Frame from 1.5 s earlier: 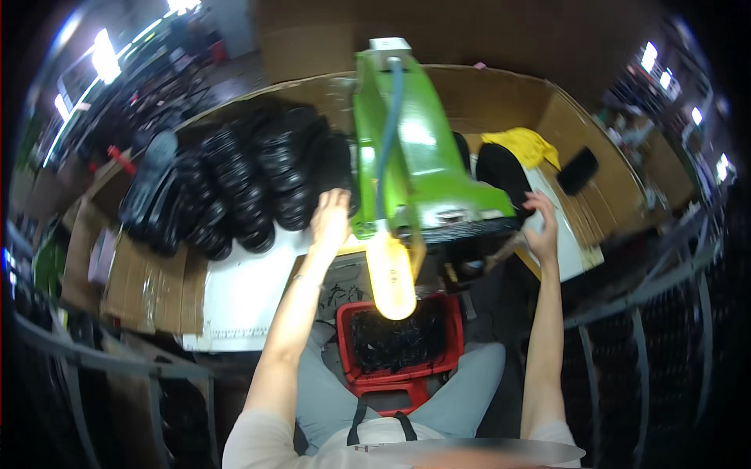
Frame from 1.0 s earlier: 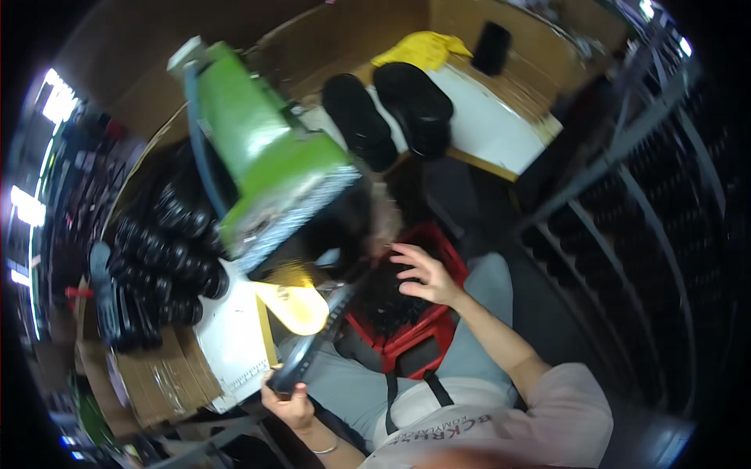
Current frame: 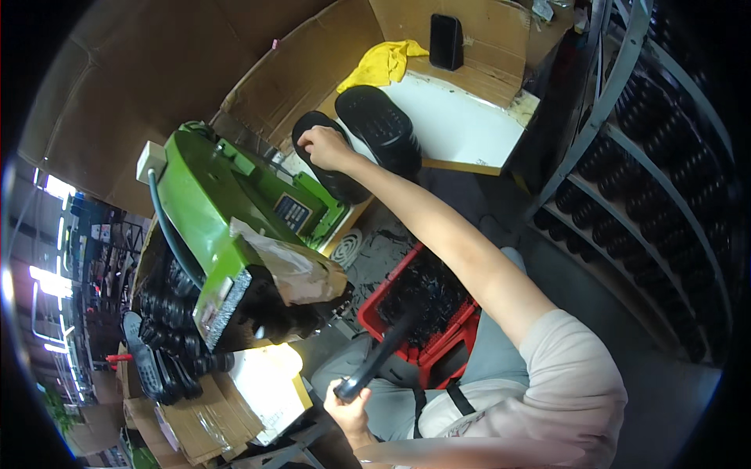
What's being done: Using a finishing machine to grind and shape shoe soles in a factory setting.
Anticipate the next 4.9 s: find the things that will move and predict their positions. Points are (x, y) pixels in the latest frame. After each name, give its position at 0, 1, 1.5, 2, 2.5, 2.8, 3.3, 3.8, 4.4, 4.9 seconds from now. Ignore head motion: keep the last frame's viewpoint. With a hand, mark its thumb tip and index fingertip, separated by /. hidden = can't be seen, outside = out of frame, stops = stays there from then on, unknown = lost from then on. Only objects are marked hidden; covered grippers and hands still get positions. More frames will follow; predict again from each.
black rubber shoe sole: (380, 354) (388, 337) (374, 341) (378, 322) (382, 292) (364, 310) (344, 331) (383, 292) (409, 280) (377, 304)
left hand: (369, 390)/(348, 384) (367, 386)/(345, 378) (358, 386)/(340, 383) (355, 376)/(333, 363) (363, 344)/(337, 330) (342, 359)/(317, 345) (331, 373)/(314, 364) (383, 309)/(367, 301) (384, 310)/(361, 307) (333, 349)/(321, 350)
right hand: (307, 148)/(303, 146) (315, 147)/(312, 142) (311, 152)/(307, 151) (389, 213)/(385, 203) (426, 246)/(441, 195) (404, 262)/(417, 208) (372, 303)/(378, 267) (391, 289)/(393, 261) (437, 258)/(450, 232) (417, 273)/(429, 228)

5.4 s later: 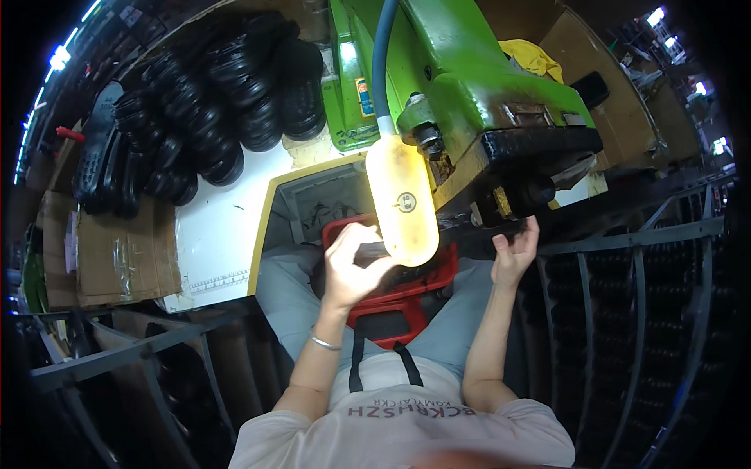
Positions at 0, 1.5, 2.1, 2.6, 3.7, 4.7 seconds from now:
black rubber shoe sole: (446, 238) (444, 226) (397, 247) (446, 236) (369, 242) (461, 223)
left hand: (394, 256)/(381, 242) (386, 239)/(358, 237) (353, 258)/(341, 256) (397, 259)/(366, 241) (331, 267)/(309, 259) (413, 246)/(392, 218)
right hand: (492, 235)/(524, 208) (480, 223)/(522, 194) (427, 252)/(466, 222) (496, 247)/(535, 220) (407, 243)/(441, 220) (503, 220)/(520, 215)

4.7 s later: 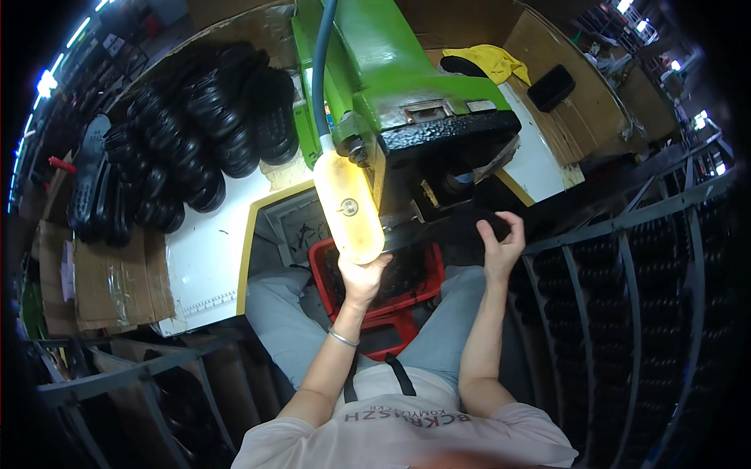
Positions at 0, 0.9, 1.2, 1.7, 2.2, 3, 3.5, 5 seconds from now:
black rubber shoe sole: (437, 229) (458, 228) (433, 227) (367, 262) (411, 266) (420, 249) (466, 81) hidden
left hand: (391, 255)/(369, 230) (398, 252)/(378, 222) (372, 256)/(353, 235) (351, 279)/(330, 262) (402, 260)/(403, 259) (325, 272)/(318, 276) (354, 284)/(350, 274) (290, 329)/(281, 344)
right hand: (478, 222)/(495, 215) (504, 221)/(527, 209) (489, 219)/(515, 203) (395, 272)/(399, 236) (441, 270)/(425, 242) (507, 236)/(489, 217) (494, 135)/(519, 116) (433, 280)/(434, 272)

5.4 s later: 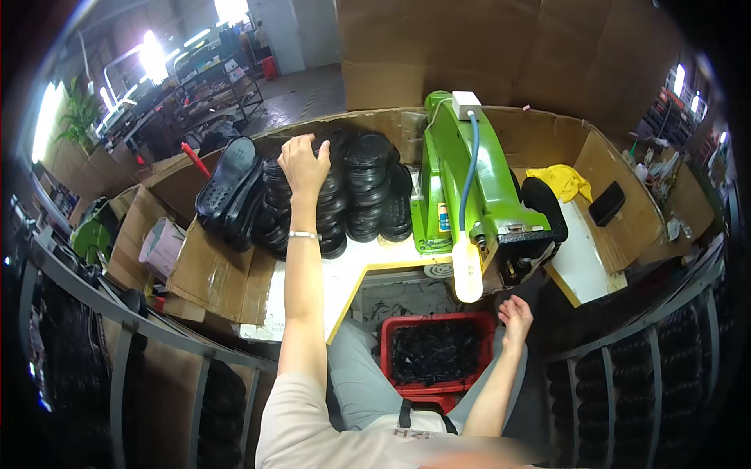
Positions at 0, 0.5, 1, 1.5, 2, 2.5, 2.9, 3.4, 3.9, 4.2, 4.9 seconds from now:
black rubber shoe sole: (315, 147) (317, 169) (448, 330) (486, 314) (435, 316) (464, 314) (458, 321) (464, 319) (469, 318) (470, 321) (483, 312)
left hand: (324, 145)/(315, 144) (241, 198)/(247, 208) (369, 318)/(384, 329) (456, 325)/(436, 305) (392, 325)/(374, 312) (445, 322)/(440, 306) (460, 326)/(454, 314) (455, 328)/(448, 319) (473, 320)/(458, 306) (462, 324)/(446, 302) (436, 318)/(425, 305)
right hand: (508, 303)/(510, 298) (498, 318)/(498, 313) (496, 326)/(515, 302) (521, 309)/(549, 288) (470, 316)/(501, 294) (459, 316)/(486, 302) (465, 332)/(467, 319) (455, 337)/(454, 329) (460, 336)/(460, 328) (475, 336)/(482, 331) (521, 313)/(549, 295)

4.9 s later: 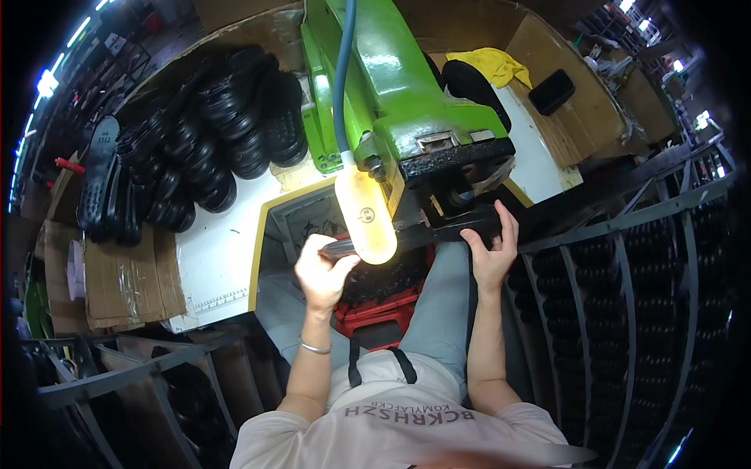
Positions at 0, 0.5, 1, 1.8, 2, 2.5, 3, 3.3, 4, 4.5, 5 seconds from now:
black rubber shoe sole: (413, 236) (351, 254) (429, 230) (365, 254) (378, 249) (396, 242) (430, 233) (368, 250) (427, 273) (416, 280) (554, 99)
left hand: (356, 256)/(337, 245) (290, 283)/(274, 274) (388, 250)/(362, 237) (322, 278)/(297, 267) (352, 269)/(335, 253) (397, 254)/(376, 235) (357, 265)/(343, 238) (297, 267)/(303, 259) (415, 275)/(414, 258) (370, 258)/(372, 260) (396, 275)/(390, 268)
right hand: (463, 230)/(496, 204) (394, 252)/(420, 224) (480, 230)/(508, 208) (404, 247)/(426, 218) (390, 252)/(412, 225) (411, 247)/(410, 229) (470, 227)/(495, 220) (406, 257)/(421, 230) (432, 290)/(446, 263) (443, 295)/(455, 265) (553, 140)/(567, 136)

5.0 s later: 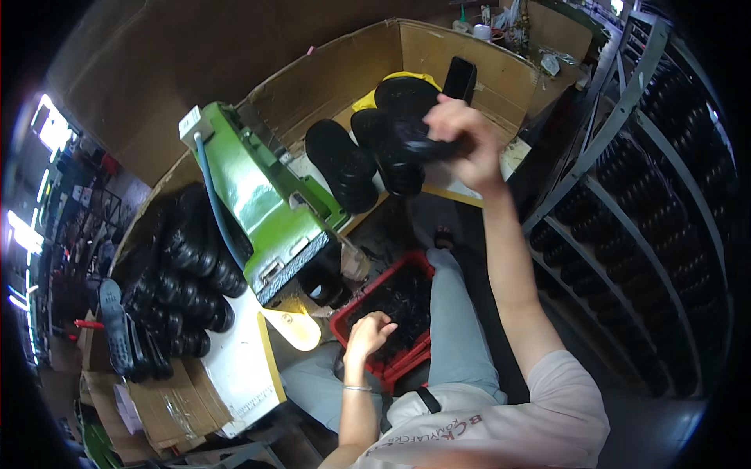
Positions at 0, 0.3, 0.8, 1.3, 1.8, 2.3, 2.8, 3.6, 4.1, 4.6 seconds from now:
black rubber shoe sole: (417, 117) (396, 131) (383, 132) stops
black rubber shoe sole: (155, 264) (155, 264) (150, 266) (153, 262) (211, 339) (383, 292) (347, 317) (373, 294) (388, 299) (395, 283)
left hand: (392, 325)/(385, 322) (420, 305)/(413, 301) (192, 258)/(184, 253) (171, 248)/(161, 245) (239, 402)/(229, 403) (352, 344)/(328, 333) (315, 354)/(293, 346) (366, 312)/(352, 303) (372, 308)/(356, 303) (353, 318)/(336, 308)
right hand: (442, 151)/(448, 141) (418, 144)/(412, 139) (437, 175)/(423, 158) (437, 254)/(431, 243) (408, 304)/(404, 294) (413, 271)/(435, 223) (380, 289)/(402, 238) (365, 304)/(374, 276) (408, 293)/(405, 279) (433, 265)/(448, 236)

